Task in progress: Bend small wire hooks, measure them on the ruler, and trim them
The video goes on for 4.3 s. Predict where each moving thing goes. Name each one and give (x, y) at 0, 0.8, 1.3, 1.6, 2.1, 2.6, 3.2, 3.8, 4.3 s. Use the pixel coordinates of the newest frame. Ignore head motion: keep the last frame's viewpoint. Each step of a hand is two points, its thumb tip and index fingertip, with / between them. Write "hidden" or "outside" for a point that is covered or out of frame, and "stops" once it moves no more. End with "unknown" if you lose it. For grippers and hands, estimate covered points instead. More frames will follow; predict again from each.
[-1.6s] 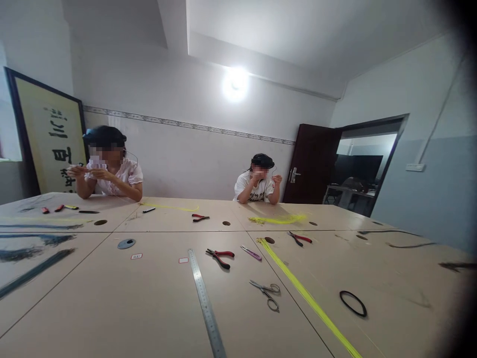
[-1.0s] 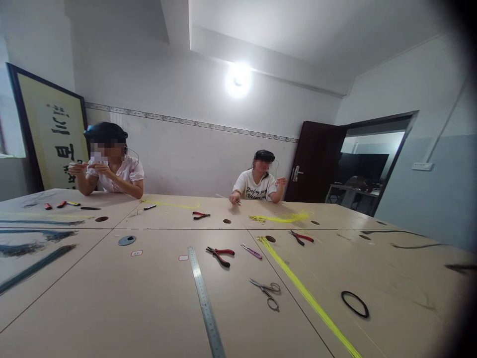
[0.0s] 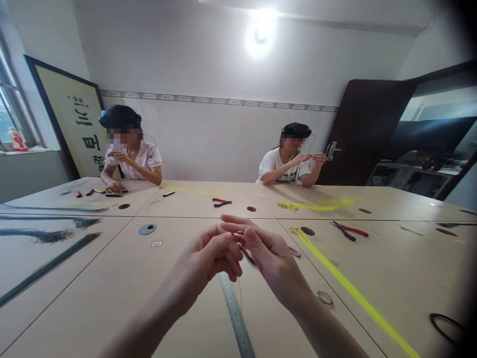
thin gold wire with hooked end: (238, 237) (244, 245) (248, 255) (252, 253) (244, 254) (245, 251) (245, 254) (248, 262) (245, 255)
left hand: (234, 230)/(240, 245) (241, 243)/(238, 262) (235, 259)/(241, 276) (247, 251)/(243, 278) (230, 257)/(233, 270) (236, 253)/(240, 268) (231, 254)/(238, 267) (242, 264)/(244, 281) (245, 256)/(228, 283)
right hand: (245, 227)/(222, 227) (254, 233)/(242, 230) (252, 243)/(251, 253) (255, 244)/(250, 255) (251, 250)/(245, 254) (255, 244)/(251, 244) (248, 252)/(247, 261) (252, 256)/(253, 270) (260, 258)/(260, 268)

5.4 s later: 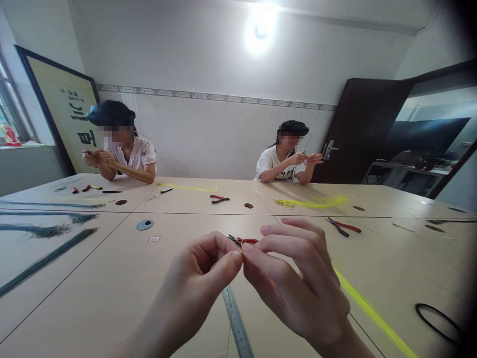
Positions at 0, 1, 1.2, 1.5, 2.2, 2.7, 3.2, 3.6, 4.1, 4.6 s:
thin gold wire with hooked end: (242, 250) (241, 253) (242, 256) (240, 252) (238, 249) (240, 254) (242, 253) (245, 258) stops
left hand: (241, 248)/(234, 271) (239, 252)/(233, 272) (236, 254)/(231, 275) (234, 255)/(231, 270) (229, 251)/(229, 264) (233, 256)/(232, 271) (232, 257)/(237, 272) (232, 260)/(238, 278) (232, 259)/(237, 275) (232, 263)/(237, 281)
right hand: (247, 250)/(243, 253) (251, 252)/(246, 257) (250, 252)/(245, 263) (248, 248)/(243, 257) (248, 249)/(240, 251) (247, 251)/(245, 264) (245, 251)/(245, 262) (249, 255)/(249, 267) (250, 256)/(249, 268) (252, 257)/(250, 271)

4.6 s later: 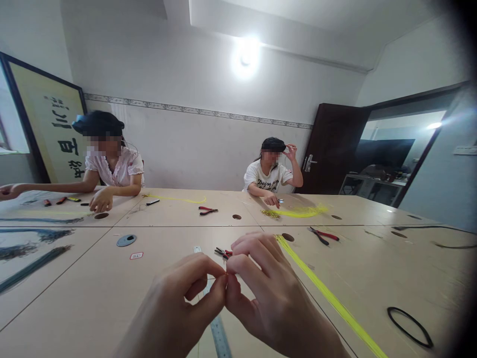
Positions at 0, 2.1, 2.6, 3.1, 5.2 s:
thin gold wire with hooked end: (226, 271) (203, 245) (206, 248) (203, 247) (219, 248)
steel ruler: (218, 333) (218, 333) hidden hidden (317, 250)
left hand: (213, 276)/(219, 295) (194, 252)/(195, 269) (196, 254)/(195, 271) (193, 253)/(194, 269) (208, 249)/(218, 262)

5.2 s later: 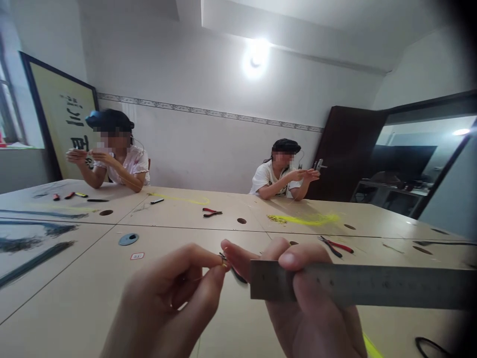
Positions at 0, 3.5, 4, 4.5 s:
thin gold wire with hooked end: (225, 263) (221, 250) (212, 252) (201, 255)
steel ruler: (365, 285) (401, 233) (281, 247) (292, 281)
left hand: (212, 264)/(224, 279) (211, 255)/(212, 272) unknown
right hand: (302, 272)/(290, 274) (327, 227)/(299, 249) (266, 217)/(253, 236) (235, 289)/(230, 294)

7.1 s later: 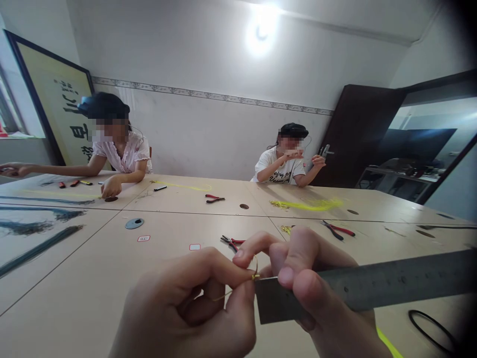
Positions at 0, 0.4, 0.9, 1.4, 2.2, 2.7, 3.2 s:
right hand: (302, 269)/(295, 301) (301, 267)/(297, 304) (294, 265)/(299, 303) (298, 267)/(299, 306) (301, 269)/(297, 304) (295, 267)/(295, 300) (294, 265)/(294, 304)

